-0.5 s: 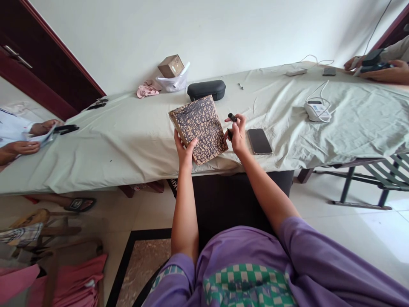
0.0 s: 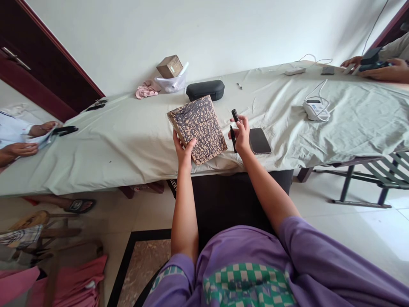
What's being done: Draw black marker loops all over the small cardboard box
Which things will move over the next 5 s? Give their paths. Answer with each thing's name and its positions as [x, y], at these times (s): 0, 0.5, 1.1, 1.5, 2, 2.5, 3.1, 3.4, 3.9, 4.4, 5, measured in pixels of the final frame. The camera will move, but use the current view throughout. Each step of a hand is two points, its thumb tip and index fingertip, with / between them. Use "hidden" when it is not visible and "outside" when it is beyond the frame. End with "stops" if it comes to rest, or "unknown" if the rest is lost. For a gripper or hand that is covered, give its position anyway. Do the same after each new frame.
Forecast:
cardboard box with black loops: [198, 130] [198, 130] [199, 129] [198, 130] [198, 129] [198, 130] [198, 130] [198, 130] [199, 130] [198, 131] [209, 131]
black marker: [235, 130] [235, 132] [231, 128] [232, 130] [234, 131] [234, 134] [238, 134] [239, 138] [239, 135] [239, 134] hidden
left hand: [195, 139]/[175, 129] [195, 139]/[175, 128] [195, 140]/[175, 128] [195, 140]/[174, 128] [195, 140]/[175, 128] [195, 139]/[174, 128] [195, 139]/[174, 127] [196, 139]/[174, 126] [196, 139]/[175, 127] [195, 139]/[175, 128] [183, 129]/[191, 127]
right hand: [238, 120]/[237, 120] [235, 122]/[236, 123] [230, 123]/[229, 122] [230, 123]/[231, 122] [232, 123]/[233, 124] [232, 125]/[234, 128] [241, 111]/[235, 127] [235, 112]/[235, 130] [236, 114]/[237, 129] [235, 129]/[236, 123] [229, 121]/[219, 126]

